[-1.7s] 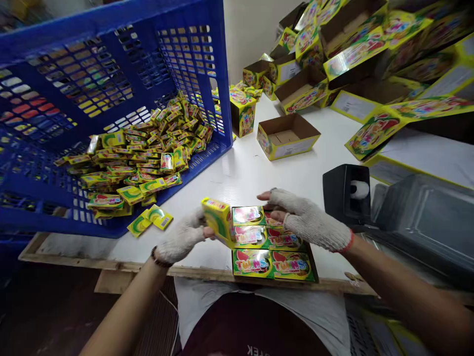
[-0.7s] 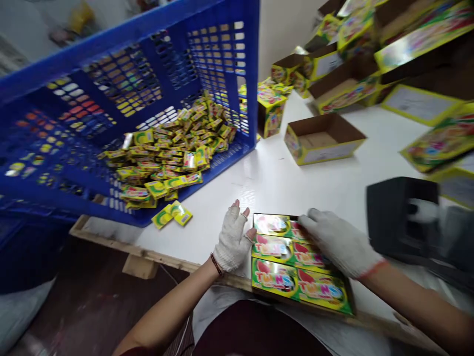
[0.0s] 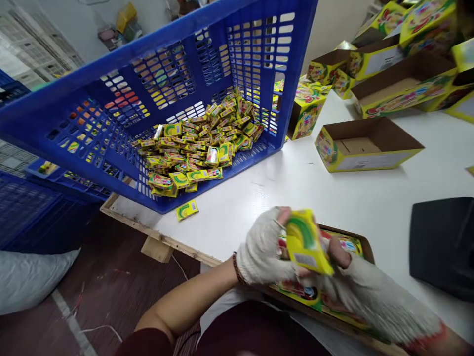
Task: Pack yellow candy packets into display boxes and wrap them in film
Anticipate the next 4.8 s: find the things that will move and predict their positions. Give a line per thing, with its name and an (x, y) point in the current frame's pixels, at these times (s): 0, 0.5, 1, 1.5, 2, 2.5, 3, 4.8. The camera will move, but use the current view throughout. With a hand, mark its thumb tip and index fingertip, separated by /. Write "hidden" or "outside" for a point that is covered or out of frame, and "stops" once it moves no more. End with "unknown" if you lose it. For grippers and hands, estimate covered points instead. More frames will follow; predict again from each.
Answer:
yellow candy packet: (307, 242) (351, 305) (353, 305) (353, 305) (353, 305) (353, 305) (353, 305) hidden
yellow candy packet: (187, 210) (189, 207) (256, 216) (358, 270) (342, 268) (342, 268) (342, 268) hidden
yellow candy packet: (197, 175) (197, 175) (197, 175) (197, 175) (194, 174) (350, 237) (331, 239) hidden
left hand: (305, 266)/(287, 207) (193, 210)/(183, 203) (243, 211)/(245, 217) (275, 212)/(276, 200) (205, 178)/(207, 176) (316, 222)/(317, 209) (318, 248)/(319, 225) (311, 268)/(321, 240)
right hand: (330, 236)/(288, 244) (357, 297)/(352, 306) (338, 286)/(325, 270) (365, 257)/(355, 262) (346, 264)/(331, 249) (359, 224)/(353, 230) (337, 234)/(329, 224) outside

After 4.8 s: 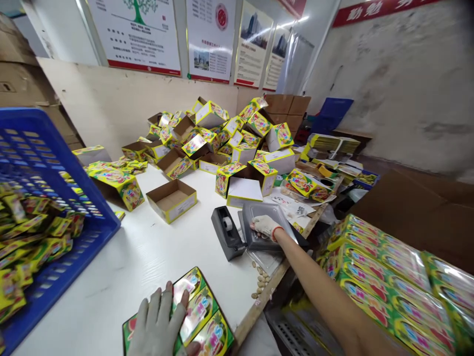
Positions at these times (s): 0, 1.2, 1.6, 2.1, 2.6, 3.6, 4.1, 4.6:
clear plastic cover: (265, 223) (185, 335) (184, 338) stops
left hand: (187, 338)/(183, 297) (136, 299)/(138, 310) (150, 314)/(154, 314) (213, 308)/(207, 276) (219, 314)/(208, 278) (217, 315)/(207, 277) (219, 314)/(207, 277) (208, 305)/(211, 278)
right hand: (240, 220)/(241, 217) (190, 268)/(187, 267) (191, 274)/(190, 274) (227, 336)/(217, 305) (248, 245)/(246, 245) (248, 265)/(251, 264) (219, 297)/(225, 290) (211, 305)/(217, 299)

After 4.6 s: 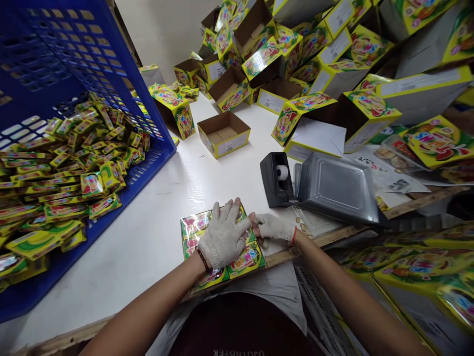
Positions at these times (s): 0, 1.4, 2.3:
filled yellow display box: (221, 246) (224, 206) (224, 207)
clear plastic cover: (221, 244) (224, 203) (225, 203)
left hand: (247, 234)/(254, 215) (223, 236)/(234, 228) (234, 236)/(233, 229)
right hand: (249, 234)/(254, 232) (294, 212)/(299, 219) (235, 235)/(243, 239)

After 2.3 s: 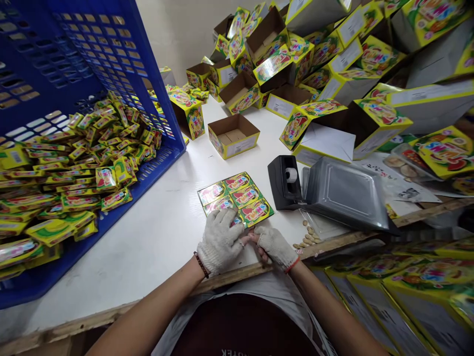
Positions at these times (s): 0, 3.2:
left hand: (243, 234)/(242, 228) (213, 236)/(217, 239)
right hand: (244, 233)/(251, 238) (306, 210)/(306, 221)

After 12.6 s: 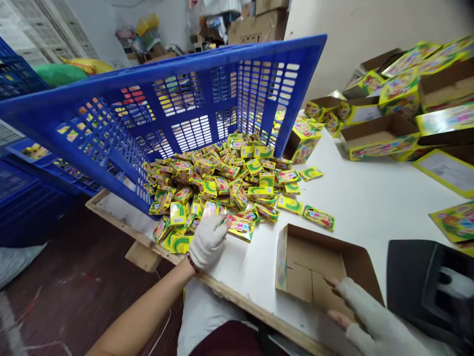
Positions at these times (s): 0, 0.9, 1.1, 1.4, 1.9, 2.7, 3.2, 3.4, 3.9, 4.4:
open yellow display box with brown interior: (326, 275) (325, 275) (325, 275) (325, 275) (325, 275) (325, 275) (325, 275) (325, 275) (327, 272) (318, 291)
stack of yellow candy packets: hidden (246, 283) (238, 286) (229, 276) (246, 262) (238, 271) (243, 269) (243, 272) (327, 289) hidden
left hand: (220, 229)/(229, 222) (224, 230)/(225, 221) (230, 260)/(235, 255) (192, 225)/(190, 214) (232, 265)/(230, 262) (247, 232)/(249, 228) (240, 243)/(244, 241) (237, 246)/(247, 243) (303, 317)/(287, 250) (294, 328)/(290, 319)
right hand: (335, 321)/(323, 300) (267, 299)/(251, 289) (261, 297)/(246, 286) (248, 286)/(231, 269) (247, 261)/(249, 256) (251, 283)/(243, 270) (242, 290)/(263, 249) (238, 288)/(246, 249) (322, 285)/(315, 273) unknown

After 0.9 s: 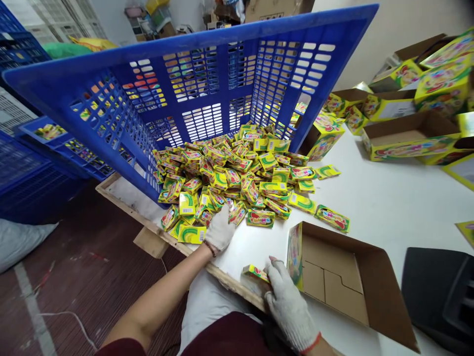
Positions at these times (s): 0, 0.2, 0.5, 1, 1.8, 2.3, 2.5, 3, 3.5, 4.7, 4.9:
open yellow display box with brown interior: (344, 279) (344, 279) (344, 279) (344, 279) (344, 279) (344, 279) (344, 279) (348, 273) (338, 291) (348, 292) (348, 290)
stack of yellow candy packets: (257, 274) (250, 276) (240, 266) (262, 254) (250, 262) (256, 261) (255, 263) (349, 290) hidden (309, 294) (309, 294)
yellow candy packet: (333, 219) (333, 219) (333, 219) (333, 219) (333, 219) (333, 219) (333, 219) (333, 219) (333, 219) (377, 249) (358, 311)
left hand: (235, 220)/(236, 211) (241, 250)/(246, 246) (204, 213)/(202, 202) (242, 255)/(241, 252) (260, 224)/(261, 221) (253, 235)/(256, 233) (250, 238)/(258, 235) (315, 313)/(303, 246) (307, 323)/(303, 314) (303, 303)/(303, 311) (303, 304)/(301, 310)
right hand: (276, 291)/(261, 279) (271, 289)/(255, 277) (257, 277)/(241, 258) (261, 253)/(261, 248) (262, 274)/(254, 261) (251, 279)/(277, 243) (248, 277)/(259, 241) (342, 285)/(331, 271) unknown

